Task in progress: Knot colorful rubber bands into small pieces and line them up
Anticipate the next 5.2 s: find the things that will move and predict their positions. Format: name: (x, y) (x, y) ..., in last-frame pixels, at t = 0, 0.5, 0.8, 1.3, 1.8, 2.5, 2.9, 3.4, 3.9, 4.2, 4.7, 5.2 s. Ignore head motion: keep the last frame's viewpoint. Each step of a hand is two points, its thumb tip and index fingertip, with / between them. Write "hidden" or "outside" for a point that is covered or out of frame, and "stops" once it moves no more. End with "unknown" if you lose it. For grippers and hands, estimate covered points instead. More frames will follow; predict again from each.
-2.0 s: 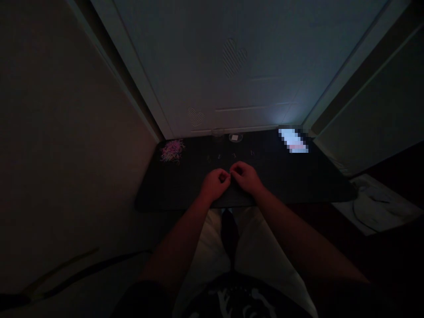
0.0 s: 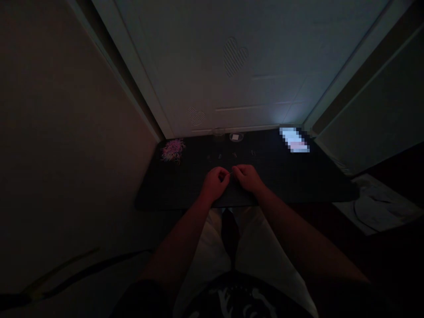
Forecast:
right hand: (232, 167)/(237, 179) (233, 167)/(234, 175) (239, 162)/(237, 170) (234, 166)/(234, 174) (235, 166)/(234, 174) (234, 166)/(234, 174) (234, 166)/(234, 174) (234, 166)/(234, 173) (231, 172)/(230, 168) (231, 174)/(231, 174) stops

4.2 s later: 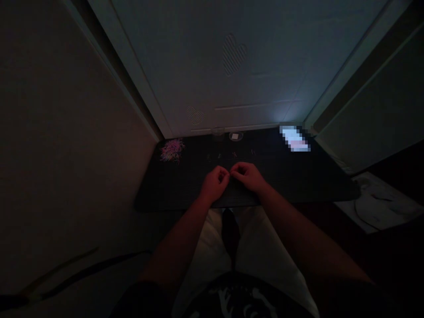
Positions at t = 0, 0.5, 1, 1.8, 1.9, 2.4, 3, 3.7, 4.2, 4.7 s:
small pale rubber band: (230, 172) (230, 172) (229, 172) (239, 163) (246, 158) (258, 150) (259, 151) (253, 150) stops
right hand: (231, 173)/(231, 174) (233, 171)/(233, 172) (232, 172)/(231, 172) (243, 162)/(242, 164) (250, 159)/(248, 160) (261, 149)/(260, 150) (262, 148)/(258, 154) (254, 150)/(254, 153) (253, 150)/(254, 152) (256, 147)/(254, 152)

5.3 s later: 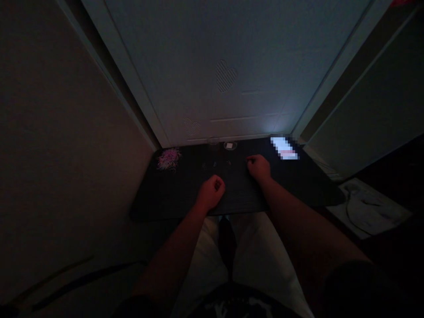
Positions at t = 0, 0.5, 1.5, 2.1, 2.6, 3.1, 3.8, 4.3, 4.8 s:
small pink rubber band: hidden hidden hidden hidden (179, 187) (186, 179) (223, 179) stops
left hand: (224, 186)/(223, 186) (224, 185)/(223, 185) (189, 182)/(183, 175) (182, 185)/(180, 177) (177, 188)/(175, 184) (186, 179)/(186, 180) (221, 179)/(222, 181) (221, 179)/(221, 182) (224, 184)/(223, 181)
right hand: (250, 162)/(246, 160) (250, 161)/(247, 160) (253, 176)/(252, 180) (251, 189)/(251, 193) (250, 191)/(250, 194) (237, 187)/(237, 188) (225, 182)/(224, 180) (227, 181)/(227, 181) (228, 182)/(228, 182)

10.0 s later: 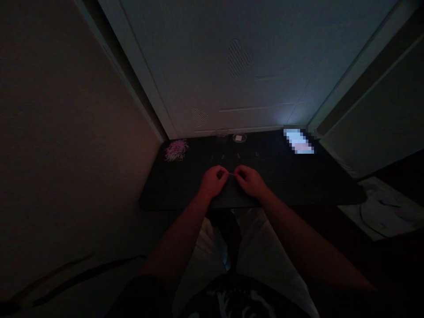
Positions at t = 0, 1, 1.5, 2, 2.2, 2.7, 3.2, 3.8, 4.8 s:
small pink rubber band: (231, 173) (238, 168) (239, 157) (236, 158) (236, 156) (235, 157) (236, 157) stops
left hand: (227, 174)/(227, 175) (228, 176)/(228, 176) (228, 175)/(228, 176) (229, 175)/(228, 177) (228, 175)/(228, 176) (228, 176)/(228, 177) (214, 164)/(209, 160) (211, 161)/(210, 162) (213, 160)/(208, 157)
right hand: (236, 176)/(235, 177) (242, 169)/(241, 171) (243, 157)/(243, 158) (238, 157)/(240, 159) (239, 157)/(240, 159) (236, 156)/(239, 159) (237, 155)/(241, 158) (243, 151)/(243, 155) (244, 150)/(243, 156)

